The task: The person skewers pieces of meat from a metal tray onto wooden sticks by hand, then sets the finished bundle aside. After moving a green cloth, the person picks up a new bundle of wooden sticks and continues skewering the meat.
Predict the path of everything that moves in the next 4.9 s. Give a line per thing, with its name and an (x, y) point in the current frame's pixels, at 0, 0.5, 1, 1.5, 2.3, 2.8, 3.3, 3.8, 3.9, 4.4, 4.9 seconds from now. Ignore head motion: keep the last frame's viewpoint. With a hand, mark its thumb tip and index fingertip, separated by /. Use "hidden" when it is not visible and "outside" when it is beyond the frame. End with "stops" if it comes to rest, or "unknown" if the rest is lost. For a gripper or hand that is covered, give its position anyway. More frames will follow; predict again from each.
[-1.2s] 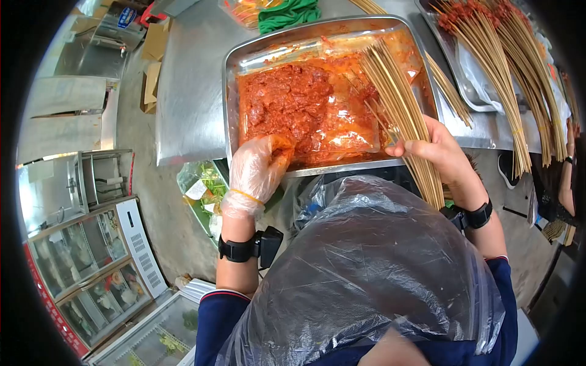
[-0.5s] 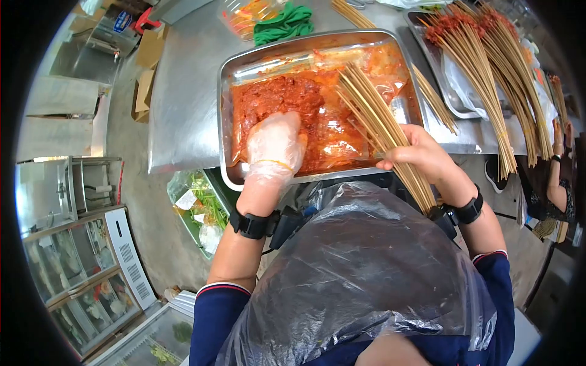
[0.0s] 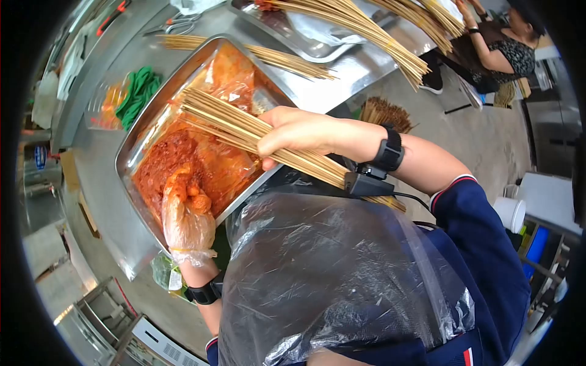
bundle of wooden sticks: (275, 146) (269, 148) (255, 154) (249, 157) (248, 155) (242, 153) stops
piece of marinated meat: (186, 168) (192, 168) (183, 168) (166, 168) (172, 164) (201, 167) (196, 167) hidden hidden hidden hidden
piece of marinated meat: hidden hidden hidden hidden hidden hidden hidden hidden hidden (152, 176) (168, 163)
left hand: (174, 185)/(178, 172) (179, 183)/(188, 171) (176, 183)/(181, 170) (160, 185)/(164, 166) (167, 182)/(172, 165) (191, 175)/(199, 160) (186, 167)/(187, 157) (182, 178)/(174, 176) (182, 180)/(175, 178) (147, 182)/(154, 173) (163, 175)/(167, 162)
right hand: (262, 152)/(252, 151) (261, 162)/(252, 155) (267, 177)/(259, 160) (263, 179)/(259, 171) (259, 179)/(256, 171) (256, 175)/(251, 169) (250, 171)/(236, 164) (256, 171)/(242, 165) (256, 167)/(245, 163) (253, 179)/(246, 172) (253, 177)/(246, 169)

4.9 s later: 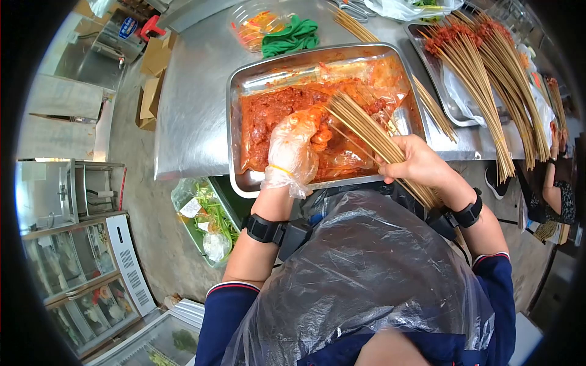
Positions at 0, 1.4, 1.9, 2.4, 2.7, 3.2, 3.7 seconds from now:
piece of marinated meat: hidden hidden (303, 120) (315, 112) (321, 116) (330, 124) (344, 134)
left hand: (309, 117)/(316, 110) (320, 142)/(316, 136) (313, 128)/(313, 121) (298, 116)/(307, 110) (306, 120)/(312, 114) (318, 127)/(323, 120) (340, 136)/(345, 132)
right hand: (381, 172)/(379, 163) (393, 172)/(381, 161) (392, 166)/(383, 155) stops

